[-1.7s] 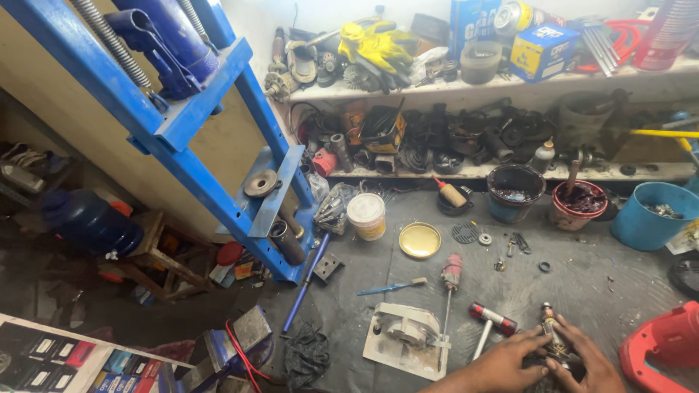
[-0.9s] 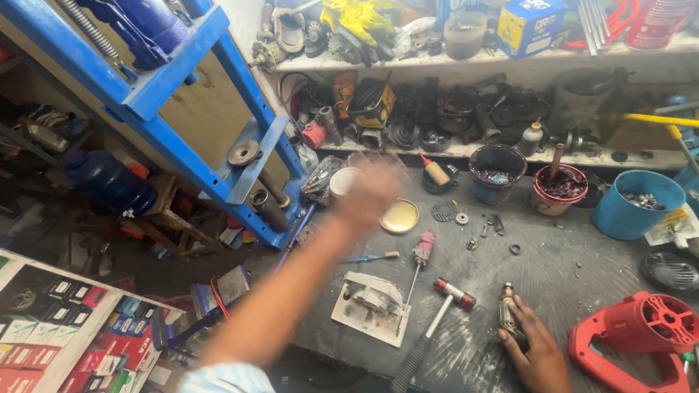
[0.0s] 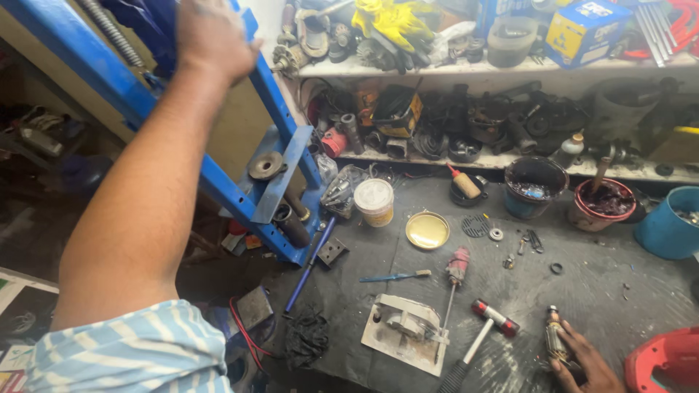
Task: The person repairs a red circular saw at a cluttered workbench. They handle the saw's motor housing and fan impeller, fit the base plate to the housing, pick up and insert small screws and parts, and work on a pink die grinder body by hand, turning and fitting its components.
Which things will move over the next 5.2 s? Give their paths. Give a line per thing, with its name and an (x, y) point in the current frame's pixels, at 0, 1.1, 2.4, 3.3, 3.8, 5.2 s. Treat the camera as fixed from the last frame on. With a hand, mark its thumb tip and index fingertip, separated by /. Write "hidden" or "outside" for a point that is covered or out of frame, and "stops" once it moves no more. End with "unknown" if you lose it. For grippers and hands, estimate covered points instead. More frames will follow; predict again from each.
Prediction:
motor armature with fan impeller: (556, 341) (549, 341) (532, 330) (538, 327) (537, 330) (542, 352)
red saw motor housing with handle: (666, 364) (666, 364) outside outside outside outside
left hand: (286, 36)/(245, 20) (531, 357)/(532, 316) (549, 368)/(537, 337) (549, 354)/(540, 333) (570, 267)/(566, 252) (573, 323)/(562, 305)
right hand: (541, 352)/(550, 313) (559, 358)/(564, 322) outside outside outside/(695, 380) outside

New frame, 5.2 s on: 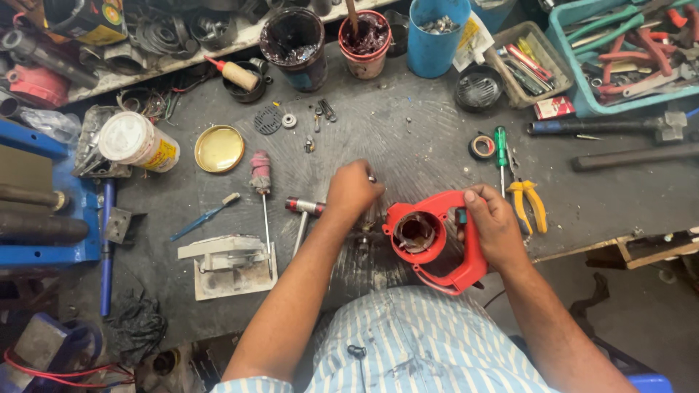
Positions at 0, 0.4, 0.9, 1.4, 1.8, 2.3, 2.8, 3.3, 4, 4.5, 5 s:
motor armature with fan impeller: (366, 222) (350, 240) (352, 243) (353, 246) (358, 246) (363, 214) (364, 219) (341, 221) (319, 236) (321, 228) (343, 237)
small black rubber ring: hidden (347, 208) (341, 213) hidden hidden hidden hidden (339, 184) (322, 212) (319, 203) (357, 210)
left hand: (380, 185)/(370, 172) (349, 218)/(347, 202) (348, 230)/(340, 213) (341, 221)/(342, 211) (348, 226)/(356, 213) (354, 199)/(347, 193) (367, 180)/(356, 168) (355, 192)/(355, 182) (318, 212)/(314, 205) (345, 244)/(310, 201) (353, 262)/(324, 216)
right hand: (469, 194)/(460, 202) (470, 197)/(460, 203) (469, 195)/(460, 204) (467, 196)/(458, 204) (467, 197)/(459, 204) (466, 199)/(458, 205) (467, 200)/(458, 206) (467, 201)/(457, 207) (466, 201)/(458, 206) (468, 200)/(454, 211) (476, 205)/(450, 226)

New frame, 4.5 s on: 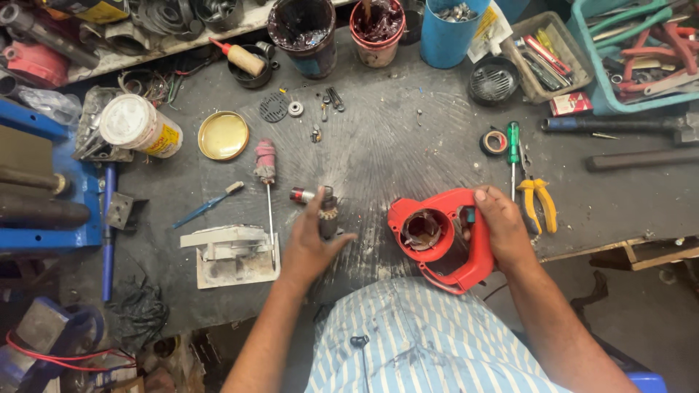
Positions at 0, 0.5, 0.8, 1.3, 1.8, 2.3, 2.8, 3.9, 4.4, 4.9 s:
motor armature with fan impeller: (328, 216) (350, 227) (353, 210) (345, 242) (421, 271) (412, 251) (414, 241) (407, 235) (409, 237) (413, 247)
red saw motor housing with handle: (441, 237) (440, 241) (441, 240) (433, 251) (443, 249) (436, 250) (437, 251) (433, 246) (435, 258) (438, 268)
small black rubber ring: (327, 191) (364, 199) (357, 179) hidden hidden hidden hidden hidden hidden hidden
left hand: (351, 234)/(317, 189) (359, 252)/(331, 205) (356, 235)/(345, 212) (336, 229)/(338, 228) (412, 253)/(415, 255) (393, 224)/(382, 203) (401, 224)/(403, 212) (398, 233)/(401, 209) (403, 245)/(405, 209) (409, 250)/(405, 220)
right hand: (480, 192)/(465, 203) (489, 198)/(460, 218) (490, 199)/(465, 223) (475, 205)/(463, 236) (471, 201)/(453, 231) (469, 202)/(452, 225) (430, 236)/(451, 194) (423, 237)/(449, 194) (435, 235)/(430, 211) (426, 222)/(419, 214)

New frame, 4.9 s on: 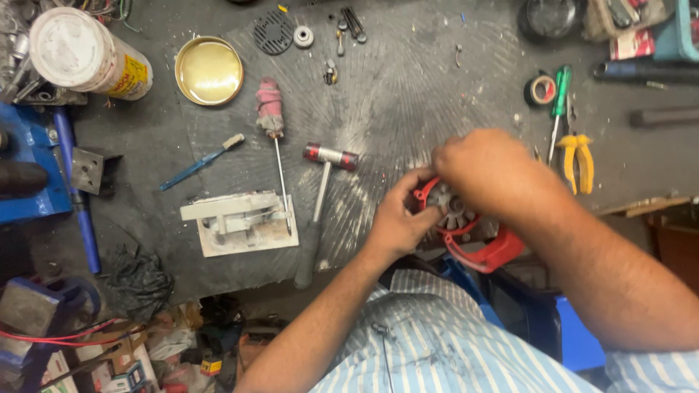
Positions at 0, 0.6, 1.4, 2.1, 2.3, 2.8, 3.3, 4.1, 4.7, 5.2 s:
motor armature with fan impeller: (449, 207) (456, 202) (456, 202) (456, 202) hidden hidden hidden hidden (430, 200) (390, 228)
red saw motor housing with handle: (472, 229) (491, 184) (491, 184) (491, 184) (491, 184) (491, 184) (491, 184) (491, 184) (459, 212) (425, 227)
saw base plate with blade guard: (242, 223) (242, 223) (305, 259) (399, 276) (444, 241) (444, 218) (446, 217) (458, 225) (441, 227) (374, 252)
left hand: (442, 210)/(437, 175) (278, 232)/(264, 212) (298, 310)/(317, 298) (341, 355)/(338, 224) (404, 302)/(377, 169) (426, 255)/(379, 149) (424, 256)/(389, 140) (447, 283)/(417, 141) (441, 275)/(451, 166) (379, 301)/(360, 191)
right hand: (465, 180)/(456, 171) (518, 208)/(557, 187) (367, 314)/(333, 285) (454, 300)/(414, 259) (514, 244)/(463, 215) (486, 234)/(490, 186) (499, 226)/(488, 196) (505, 223)/(488, 208) (486, 221)/(475, 187) (441, 250)/(430, 204)

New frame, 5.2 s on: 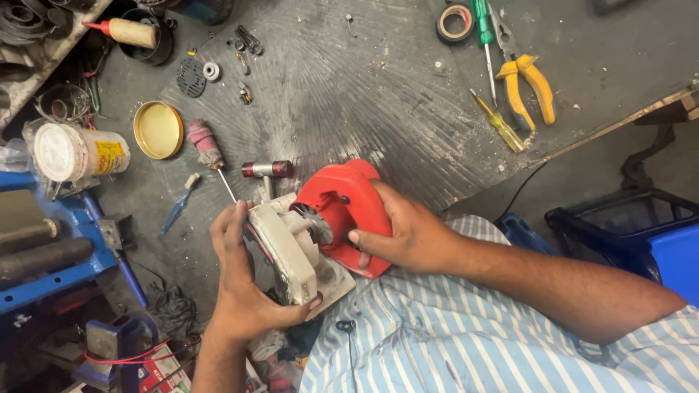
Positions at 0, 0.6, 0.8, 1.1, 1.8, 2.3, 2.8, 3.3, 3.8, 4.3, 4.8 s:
red saw motor housing with handle: (347, 215) (362, 211) (364, 208) (379, 203) (400, 159) (389, 156) (378, 152) (382, 154) (385, 152) (392, 148) (420, 174)
saw base plate with blade guard: (289, 254) (311, 235) (317, 229) (339, 224) (339, 196) (363, 180) (350, 171) (352, 192) (348, 188) (348, 193) (370, 192)
red-tipped mallet: (266, 177) (266, 177) (266, 177) (266, 177) (266, 177) (264, 183) (289, 267) (252, 366) (331, 232) (223, 381) (248, 200)
left hand: (315, 298)/(238, 205) (345, 283)/(272, 178) (352, 276)/(274, 171) (373, 264)/(307, 164) (273, 231)/(245, 223) (265, 246)/(251, 236) (246, 334)/(226, 301) (264, 312)/(255, 267) (284, 322)/(283, 275) (270, 310)/(260, 273) (270, 270)/(242, 243)
right hand: (355, 238)/(345, 190) (368, 227)/(361, 184) (373, 222)/(368, 184) (389, 214)/(384, 177) (361, 289)/(370, 169) (362, 247)/(332, 136) (364, 253)/(331, 141) (356, 259)/(322, 138) (362, 252)/(319, 137) (362, 255)/(319, 144) (433, 135)/(442, 92)

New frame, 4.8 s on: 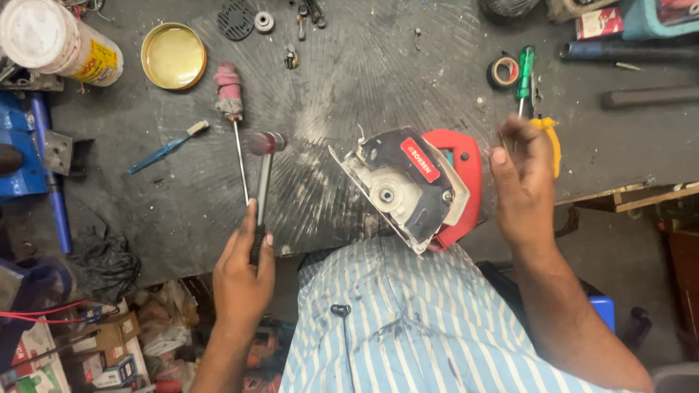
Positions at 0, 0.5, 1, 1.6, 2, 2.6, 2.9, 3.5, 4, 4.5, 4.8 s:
red saw motor housing with handle: (457, 183) (400, 169) (404, 181) (411, 199) (419, 196) (404, 201) (404, 197) (389, 207) (380, 212) (372, 210) (389, 206)
saw base plate with blade guard: (402, 188) (353, 220) (354, 188) (352, 185) (351, 181) (350, 173) (347, 165) (343, 163) (354, 166) (366, 163) (388, 143)
red-tipped mallet: (265, 162) (267, 141) stops
left hand: (268, 240)/(250, 202) (276, 181)/(336, 191) (336, 137)/(354, 138) (323, 183)/(321, 165) (279, 125)/(279, 112) (334, 158)/(350, 144) (340, 148)/(350, 139) (327, 154)/(342, 146) (316, 194)/(301, 168) (320, 158)/(329, 146) (359, 126)/(375, 120)
right hand: (488, 151)/(495, 121) (441, 218)/(415, 183) (413, 257)/(409, 222) (396, 258)/(405, 234) (491, 210)/(500, 212) (414, 231)/(446, 204) (414, 225)/(440, 199) (406, 233)/(434, 203) (475, 215)/(492, 213) (420, 186)/(416, 167) (422, 187)/(426, 169)

